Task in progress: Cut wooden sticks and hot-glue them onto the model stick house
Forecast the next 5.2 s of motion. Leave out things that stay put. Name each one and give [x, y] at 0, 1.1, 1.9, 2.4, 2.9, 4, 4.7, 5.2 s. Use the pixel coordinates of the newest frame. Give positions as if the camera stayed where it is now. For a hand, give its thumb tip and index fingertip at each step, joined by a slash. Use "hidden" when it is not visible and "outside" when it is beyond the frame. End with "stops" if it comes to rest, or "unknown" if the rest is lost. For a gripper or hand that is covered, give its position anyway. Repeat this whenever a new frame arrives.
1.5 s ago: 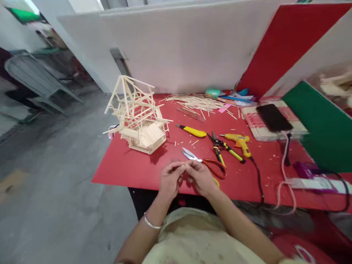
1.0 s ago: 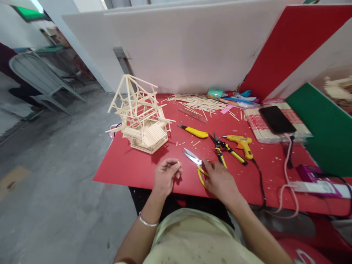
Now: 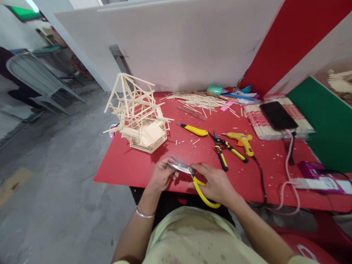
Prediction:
scissors with red and yellow handles: [192, 172] [194, 158] [193, 160] stops
yellow hot glue gun: [243, 139] [243, 139] [243, 139] hidden hidden [156, 125] stops
short wooden stick piece: [175, 162] [183, 165] [183, 163] [155, 159] [144, 155] [141, 148] stops
left hand: [178, 166]/[176, 166] [183, 164]/[182, 163] [183, 160]/[182, 162] [156, 161]/[155, 159] [145, 158]/[144, 156] [142, 151]/[140, 151] stops
right hand: [189, 185]/[191, 167] [192, 167]/[189, 160] [233, 144]/[233, 138] unknown

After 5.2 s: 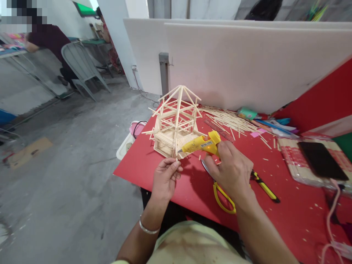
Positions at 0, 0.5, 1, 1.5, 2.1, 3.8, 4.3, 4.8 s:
yellow hot glue gun: [206, 144] [207, 145] [210, 145] [209, 145] [207, 145] hidden [283, 175] [283, 175]
short wooden stick piece: [177, 160] [178, 160] [178, 160] [178, 161] [174, 163] [181, 164] [183, 169] [179, 166]
left hand: [180, 163]/[174, 161] [181, 163]/[175, 161] [181, 164]/[176, 162] [181, 165]/[175, 162] [177, 167]/[172, 165] [183, 170]/[179, 165] [183, 170]/[180, 170] [178, 164]/[175, 168]
right hand: [211, 153]/[214, 145] [213, 155]/[215, 148] [212, 156]/[220, 152] unknown

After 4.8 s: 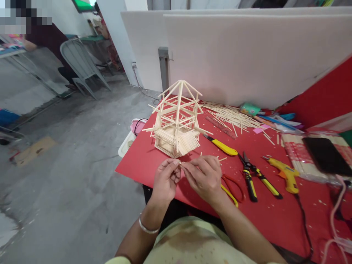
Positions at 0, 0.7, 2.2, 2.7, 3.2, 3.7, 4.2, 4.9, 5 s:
short wooden stick piece: hidden hidden hidden hidden hidden hidden hidden [228, 126] [232, 142]
left hand: [179, 161]/[176, 165] [175, 158]/[176, 158] [233, 152]/[230, 155] [230, 151]/[226, 150] [227, 150]/[223, 151] [221, 147]/[217, 146] [220, 146]/[218, 147] [226, 152]/[225, 154] [226, 161]/[225, 164]
right hand: [186, 169]/[183, 165] [184, 160]/[184, 158] unknown

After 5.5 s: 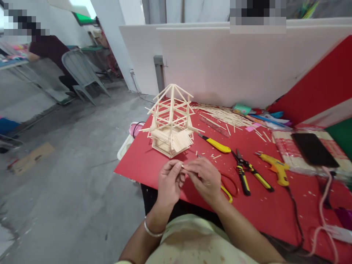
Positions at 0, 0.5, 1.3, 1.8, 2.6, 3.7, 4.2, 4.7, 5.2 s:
scissors with red and yellow handles: [223, 184] [215, 174] [218, 181] [208, 183] [210, 183] [223, 192] [215, 190] [218, 181] [211, 167]
short wooden stick piece: [183, 166] [203, 169] [197, 168] [197, 170] [202, 172] [209, 177] [206, 177] [204, 173] [188, 168]
left hand: [181, 163]/[181, 165] [206, 173]/[203, 170] [200, 169]/[198, 171] [202, 172]/[199, 170] [205, 174]/[204, 177] [211, 178]/[210, 180] [207, 178]/[207, 182] [205, 175]/[203, 176] [188, 169]/[188, 169]
right hand: [188, 171]/[184, 169] [224, 186]/[223, 173] [215, 191]/[221, 174] [206, 192]/[209, 177] [207, 190]/[208, 180] [222, 203]/[218, 189] [215, 200]/[212, 186] [219, 191]/[220, 180] [194, 176]/[191, 174]

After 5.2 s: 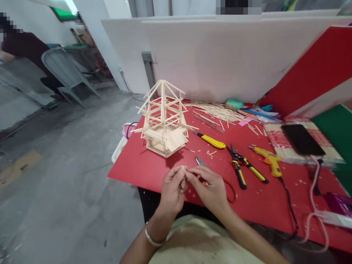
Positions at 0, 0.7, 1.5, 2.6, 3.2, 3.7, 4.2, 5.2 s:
short wooden stick piece: [184, 168] [167, 151] [169, 151] [168, 148] [169, 149] [169, 148] [168, 148] hidden
left hand: [183, 168]/[184, 169] [164, 153]/[163, 152] [167, 149]/[166, 150] [165, 156]/[167, 145] [166, 157]/[167, 145] [167, 158]/[167, 146] [156, 151]/[160, 143] [169, 158]/[172, 167]
right hand: [190, 175]/[186, 174] [174, 155]/[173, 156] [173, 155]/[172, 154] [174, 156]/[171, 150] [175, 156]/[173, 150] [175, 156]/[171, 151] [175, 156]/[171, 151] [195, 171]/[193, 167]

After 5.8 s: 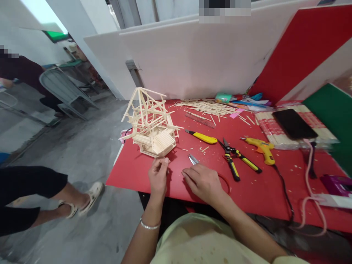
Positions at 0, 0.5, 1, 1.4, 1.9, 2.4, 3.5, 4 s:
short wooden stick piece: hidden hidden hidden [177, 161] [177, 164] [165, 162] [164, 161] [185, 158]
left hand: [168, 160]/[169, 161] [181, 160]/[181, 161] [174, 161]/[175, 162] [176, 161]/[176, 160] [177, 162]/[176, 163] [167, 165]/[165, 163] [166, 164]/[166, 164] [186, 160]/[186, 162]
right hand: [186, 175]/[185, 174] [203, 158]/[202, 159] [193, 148]/[194, 149] [181, 162]/[176, 162] [185, 164]/[183, 166] [238, 159]/[238, 156] [233, 160]/[243, 154] [211, 152]/[209, 152]

